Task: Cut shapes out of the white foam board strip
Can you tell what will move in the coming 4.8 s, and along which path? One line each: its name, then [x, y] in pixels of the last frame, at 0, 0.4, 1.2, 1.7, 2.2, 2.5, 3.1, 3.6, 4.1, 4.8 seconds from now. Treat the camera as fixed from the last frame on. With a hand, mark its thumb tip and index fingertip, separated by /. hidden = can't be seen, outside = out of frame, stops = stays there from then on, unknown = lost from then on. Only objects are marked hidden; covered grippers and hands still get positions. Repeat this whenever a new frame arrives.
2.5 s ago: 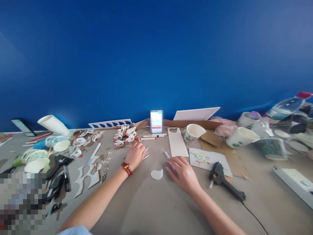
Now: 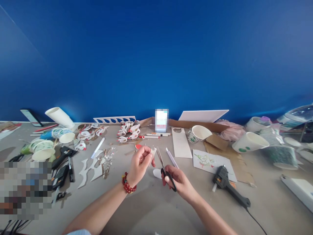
left hand: [153, 153]/[152, 156] [157, 156]/[155, 159] [156, 154]/[155, 158] [153, 152]/[153, 155] [150, 149]/[147, 147] [149, 148]/[146, 144] [155, 153]/[156, 156] [157, 156]/[158, 160] [157, 155]/[157, 160] [154, 152]/[154, 158]

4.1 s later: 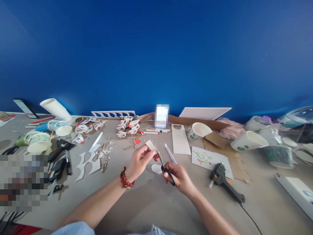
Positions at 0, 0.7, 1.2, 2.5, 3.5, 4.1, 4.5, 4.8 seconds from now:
small white foam board strip: [151, 146] [155, 143] [157, 144] [161, 152] [163, 154] [157, 150] [156, 148] [157, 147]

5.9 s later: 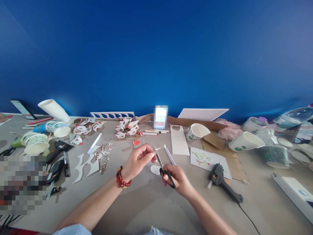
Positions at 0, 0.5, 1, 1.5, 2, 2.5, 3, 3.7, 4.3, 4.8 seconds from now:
black-handled scissors: [162, 167] [162, 167] [162, 167] [162, 167] [163, 168] [169, 161] [170, 160] [170, 161] [176, 160] [177, 162]
small white foam board strip: [156, 150] [157, 149] [157, 150] [157, 150] [157, 151] [151, 161] [153, 160] [155, 162] [164, 169] [164, 170]
left hand: [155, 153]/[154, 157] [155, 152]/[153, 156] [154, 152]/[153, 155] [154, 151]/[153, 155] [153, 151]/[152, 153] [152, 148]/[151, 152] [155, 159]/[153, 161] [153, 161]/[153, 163] [163, 165]/[160, 169] [164, 166]/[161, 168]
right hand: [162, 175]/[166, 180] [163, 174]/[165, 180] [163, 174]/[165, 181] [162, 174]/[166, 181] [162, 174]/[166, 181] [164, 163]/[170, 171] [164, 161]/[170, 168] [164, 165]/[167, 162] [166, 169]/[172, 164] [166, 169]/[170, 164]

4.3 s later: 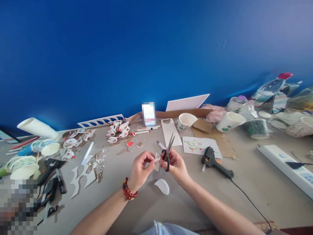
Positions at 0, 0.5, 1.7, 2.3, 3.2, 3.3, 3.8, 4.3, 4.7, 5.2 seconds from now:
black-handled scissors: [167, 153] [168, 154] [170, 153] [169, 154] [169, 154] [169, 154] [169, 155] [169, 154] [158, 162] [156, 163]
small white foam board strip: [157, 163] [157, 165] [156, 162] [156, 164] [156, 165] [156, 165] [156, 164] [157, 163] [146, 155] [144, 153]
left hand: [155, 160]/[153, 164] [156, 161]/[154, 164] [155, 159]/[153, 162] [157, 160]/[153, 164] [158, 160]/[153, 164] [158, 160]/[153, 164] [157, 161]/[153, 164] [157, 161]/[154, 164] [146, 152]/[147, 153] [145, 151]/[144, 153]
right hand: [159, 163]/[164, 157] [158, 163]/[163, 158] [160, 161]/[163, 157] [158, 162]/[162, 158] [158, 164]/[162, 158] [158, 164]/[162, 158] [158, 164]/[162, 158] [160, 163]/[163, 158] [154, 169]/[162, 168] [153, 174]/[162, 172]

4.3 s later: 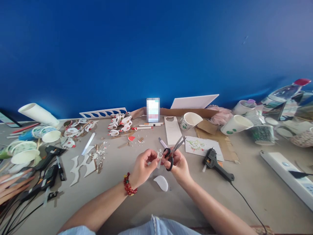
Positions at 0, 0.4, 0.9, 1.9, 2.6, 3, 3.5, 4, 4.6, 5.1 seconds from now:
black-handled scissors: [172, 152] [160, 159] [158, 160] [158, 160] [160, 161] [161, 159] [169, 154] [176, 151] [175, 151] [166, 158]
small white foam board strip: [159, 160] [149, 151] [148, 149] [148, 149] [147, 152] [147, 148] [156, 160] [159, 157] [158, 156] [156, 158]
left hand: [159, 158]/[156, 160] [150, 148]/[150, 149] [149, 147]/[147, 149] [149, 147]/[147, 149] [149, 148]/[148, 150] [148, 148]/[145, 150] [158, 160]/[156, 161] [162, 156]/[159, 160] [161, 155]/[158, 159] [156, 159]/[156, 161]
right hand: [162, 160]/[165, 155] [156, 166]/[164, 165] [155, 170]/[163, 169] [155, 170]/[164, 169] [156, 172]/[168, 168] [157, 168]/[166, 167] [160, 163]/[162, 156] [164, 155]/[168, 152] [164, 156]/[167, 153] [163, 161]/[164, 157]

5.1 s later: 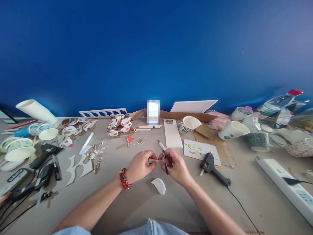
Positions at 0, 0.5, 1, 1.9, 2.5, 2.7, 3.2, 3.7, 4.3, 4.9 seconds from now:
black-handled scissors: [165, 161] [172, 151] [163, 162] [157, 165] [157, 164] [157, 164] [158, 165] [159, 165] [157, 169] [167, 160]
small white foam board strip: [155, 161] [157, 155] [144, 143] [146, 147] [145, 147] [144, 146] [143, 145] [143, 146] [140, 142] [156, 160]
left hand: [155, 162]/[154, 163] [159, 159]/[158, 160] [148, 145]/[149, 145] [149, 149]/[151, 148] [149, 149]/[151, 149] [149, 148]/[151, 148] [148, 149]/[151, 149] [148, 150]/[150, 152] [143, 144]/[146, 144] [156, 163]/[160, 163]
right hand: [162, 164]/[163, 159] [163, 159]/[166, 155] [156, 168]/[162, 168] [152, 175]/[162, 175] [152, 174]/[164, 173] [152, 174]/[164, 173] [154, 176]/[166, 173] [155, 175]/[168, 173] [158, 184]/[164, 179] [159, 167]/[161, 161]

